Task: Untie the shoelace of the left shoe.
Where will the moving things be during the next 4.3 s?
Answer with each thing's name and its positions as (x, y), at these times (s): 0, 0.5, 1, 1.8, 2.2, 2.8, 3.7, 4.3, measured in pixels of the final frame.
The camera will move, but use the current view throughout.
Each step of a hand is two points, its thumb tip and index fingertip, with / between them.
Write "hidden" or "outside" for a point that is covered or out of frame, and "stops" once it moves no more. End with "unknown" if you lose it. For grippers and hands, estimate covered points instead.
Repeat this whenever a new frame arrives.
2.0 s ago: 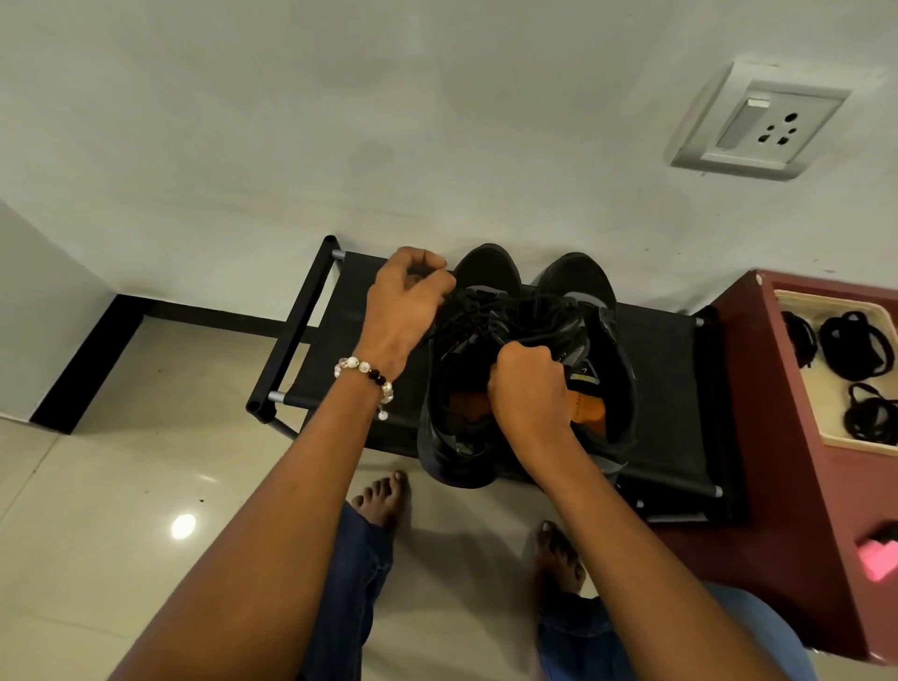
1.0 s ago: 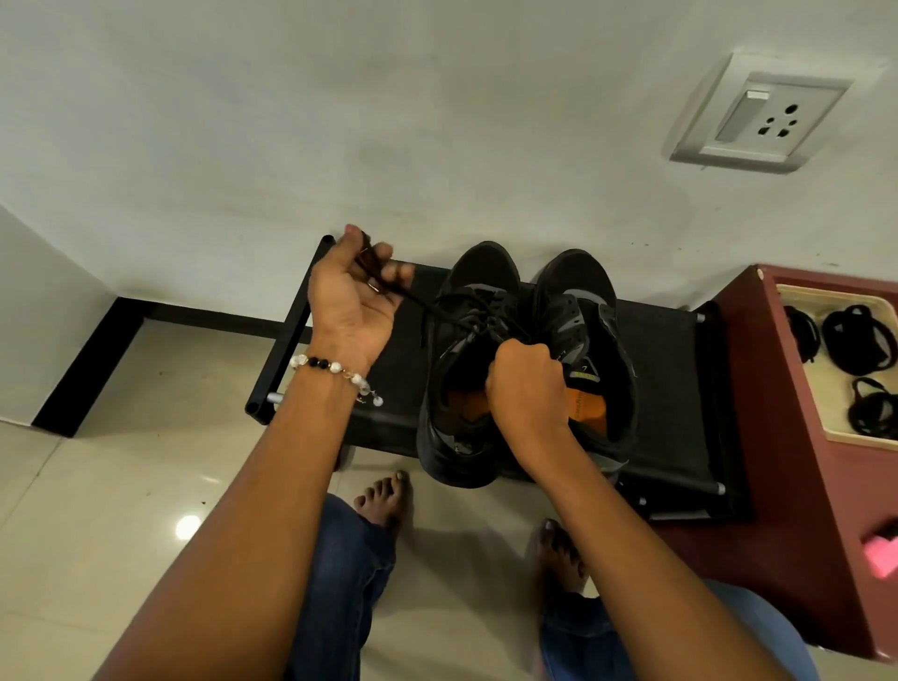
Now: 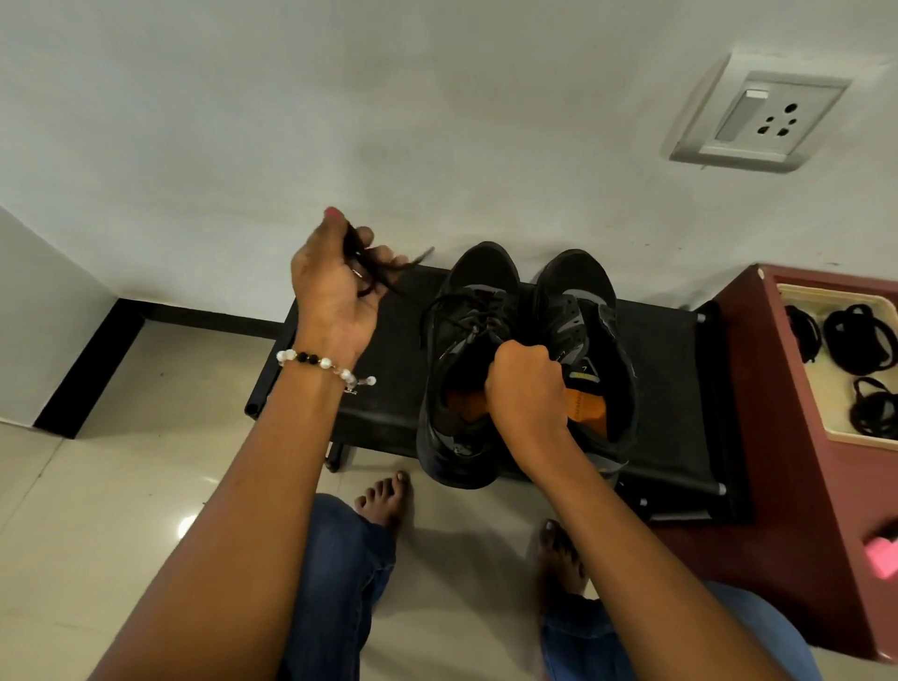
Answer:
black shoelace: (407, 288) (457, 306) (471, 323) (470, 329) (486, 314) (467, 324) (476, 316) (463, 327)
left hand: (344, 215)/(359, 235) (449, 294)/(436, 297) (462, 367)/(434, 341) (459, 353)/(441, 364) (455, 356)/(439, 367) (457, 350)/(442, 366) (452, 351)/(442, 365) (456, 348)/(434, 350)
right hand: (510, 357)/(506, 370) (509, 355)/(509, 370) (486, 333)/(486, 321) (475, 337)/(480, 322) (527, 282)/(520, 286) (477, 327)/(481, 332) (490, 305)/(487, 306) (469, 337)/(473, 330)

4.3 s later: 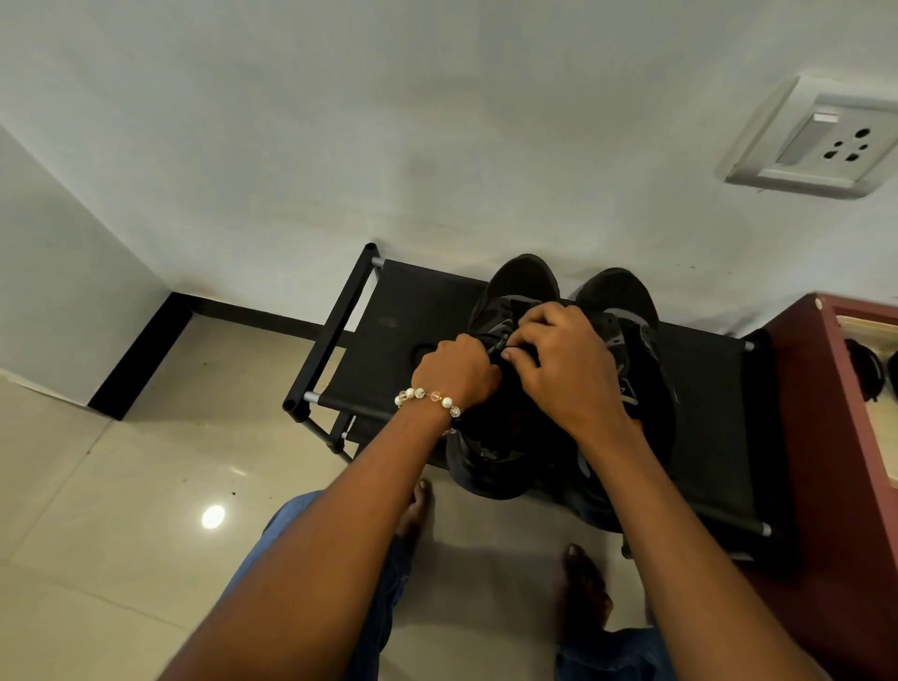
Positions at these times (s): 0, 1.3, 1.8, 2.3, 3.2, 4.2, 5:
black shoelace: (501, 338) (532, 339) (534, 332) (511, 325) (497, 317) (531, 334) (527, 344)
left hand: (492, 359)/(469, 360) (530, 344)/(537, 321) (514, 336)/(510, 343) (490, 318)/(504, 313) (469, 280)/(484, 283) (512, 335)/(510, 332) (529, 345)/(536, 325)
right hand: (506, 349)/(511, 342) (534, 360)/(539, 375) (536, 363)/(543, 385) (540, 367)/(542, 378) (539, 373)/(538, 385) stops

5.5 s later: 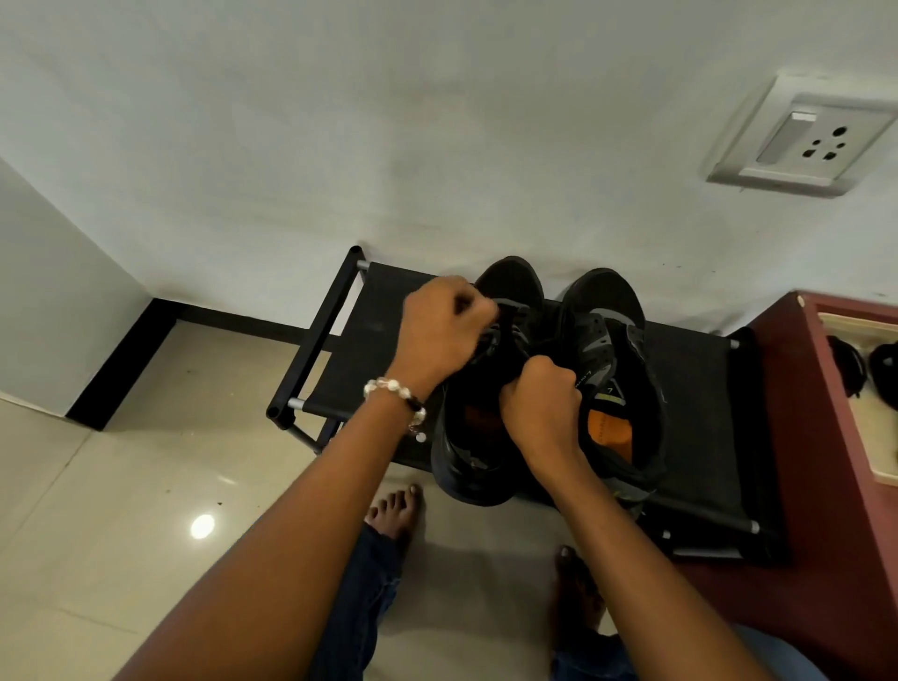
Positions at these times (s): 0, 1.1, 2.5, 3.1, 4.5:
black shoelace: (492, 330) (518, 335) (506, 330) (490, 334) (481, 333)
left hand: (487, 300)/(485, 314) (506, 338)/(486, 355) (472, 375)/(456, 386) (478, 368)/(458, 378) (473, 366)/(450, 362)
right hand: (522, 374)/(522, 385) (521, 373)/(521, 383) (541, 323)/(539, 322) (508, 328)/(503, 331) (495, 325)/(497, 311)

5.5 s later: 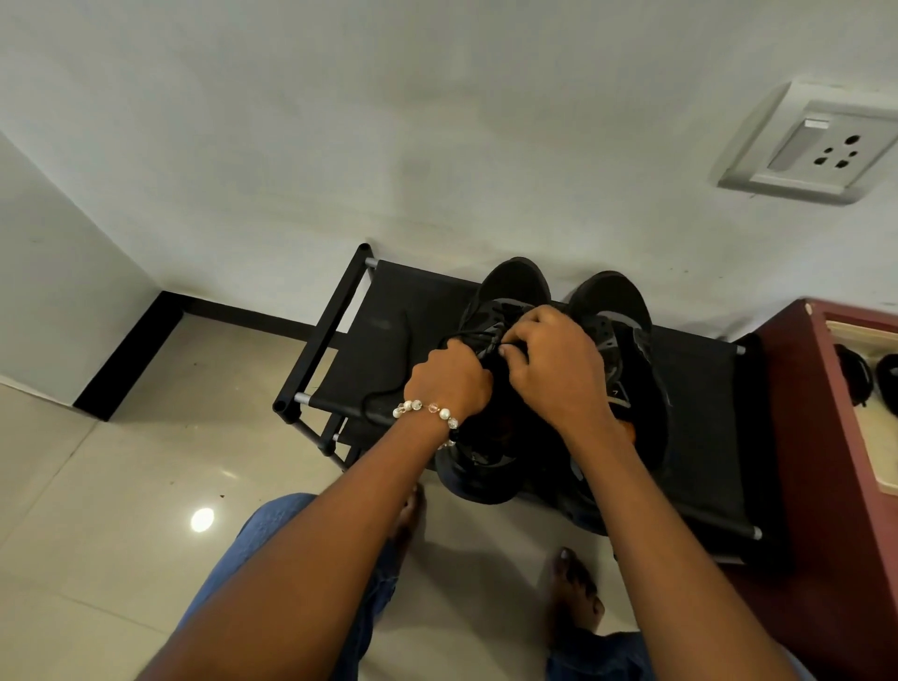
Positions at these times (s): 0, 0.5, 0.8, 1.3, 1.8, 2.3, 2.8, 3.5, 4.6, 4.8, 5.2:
black shoelace: (492, 341) (517, 331) (514, 318) (527, 328) (530, 331) (511, 311) (527, 329) (519, 334) (525, 328) (507, 321) (492, 312)
left hand: (481, 366)/(457, 359) (480, 366)/(455, 357) (480, 373)/(457, 369) (520, 329)/(520, 312) (515, 330)/(507, 330) (494, 303)/(506, 285) (512, 318)/(509, 328) (516, 338)/(516, 324) (517, 323)/(510, 329) (497, 300)/(493, 330) (495, 282)/(486, 280)
right hand: (504, 337)/(506, 333) (575, 324)/(566, 323) (565, 308)/(574, 309) (521, 364)/(533, 369) (536, 370)/(537, 370) (535, 371)/(537, 380) (530, 372)/(532, 369) stops

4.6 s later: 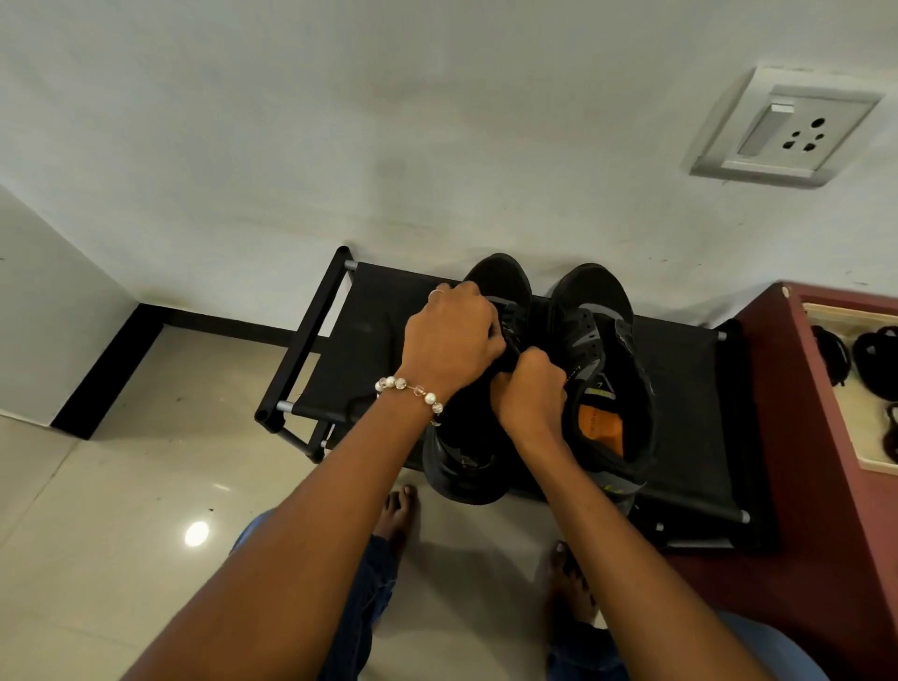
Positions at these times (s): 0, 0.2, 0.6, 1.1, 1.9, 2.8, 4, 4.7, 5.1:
black shoelace: (507, 324) (487, 318) (471, 310) (508, 327) (449, 328) (480, 325) (475, 321) (492, 307) (481, 323)
left hand: (498, 320)/(492, 326) (477, 298)/(474, 328) (473, 279)/(464, 278) (502, 325)/(493, 329) (414, 314)/(398, 331) (463, 355)/(447, 371) (469, 357)/(451, 364) stops
right hand: (513, 369)/(515, 366) (511, 368)/(515, 364) (511, 369)/(518, 362) (510, 370)/(516, 366) (505, 355)/(528, 323) (501, 318)/(504, 329) (486, 312)/(487, 303) (524, 281)/(514, 290) (488, 317)/(493, 313)

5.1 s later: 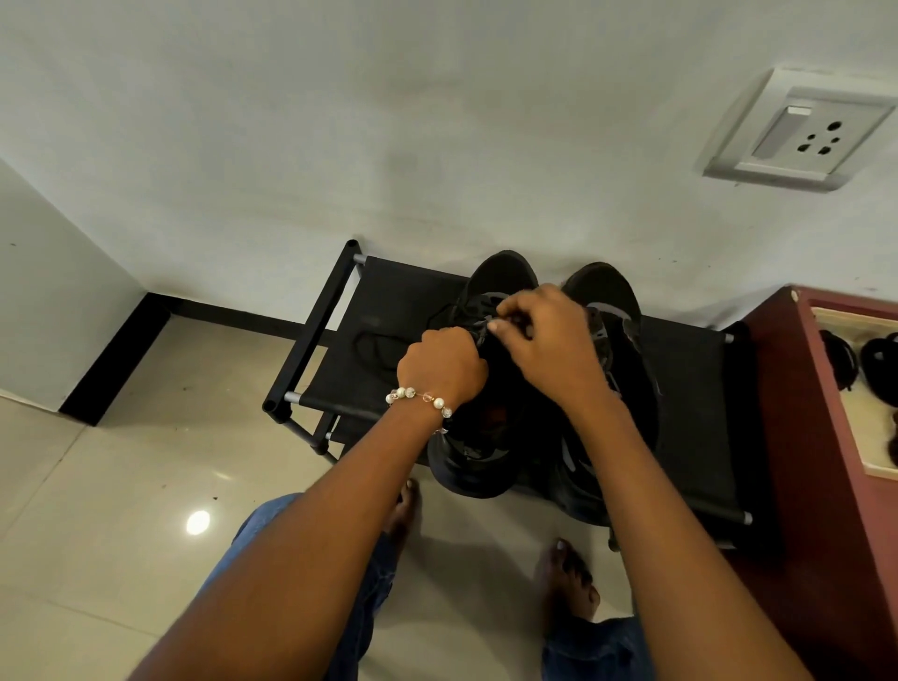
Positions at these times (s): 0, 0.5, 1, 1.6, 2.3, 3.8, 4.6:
black shoelace: (490, 319) (514, 294) (489, 321) (499, 307) (498, 316) (512, 319) (507, 320)
left hand: (476, 352)/(459, 360) (473, 354)/(458, 359) (477, 350)/(457, 353) (472, 356)/(459, 363) (471, 352)/(458, 361) (502, 308)/(493, 309) (503, 320)/(503, 305)
right hand: (496, 313)/(501, 309) (543, 276)/(533, 269) (489, 326)/(497, 320) (521, 281)/(506, 295) (508, 318)/(518, 342) (516, 349)/(520, 361) (520, 354)/(526, 352)

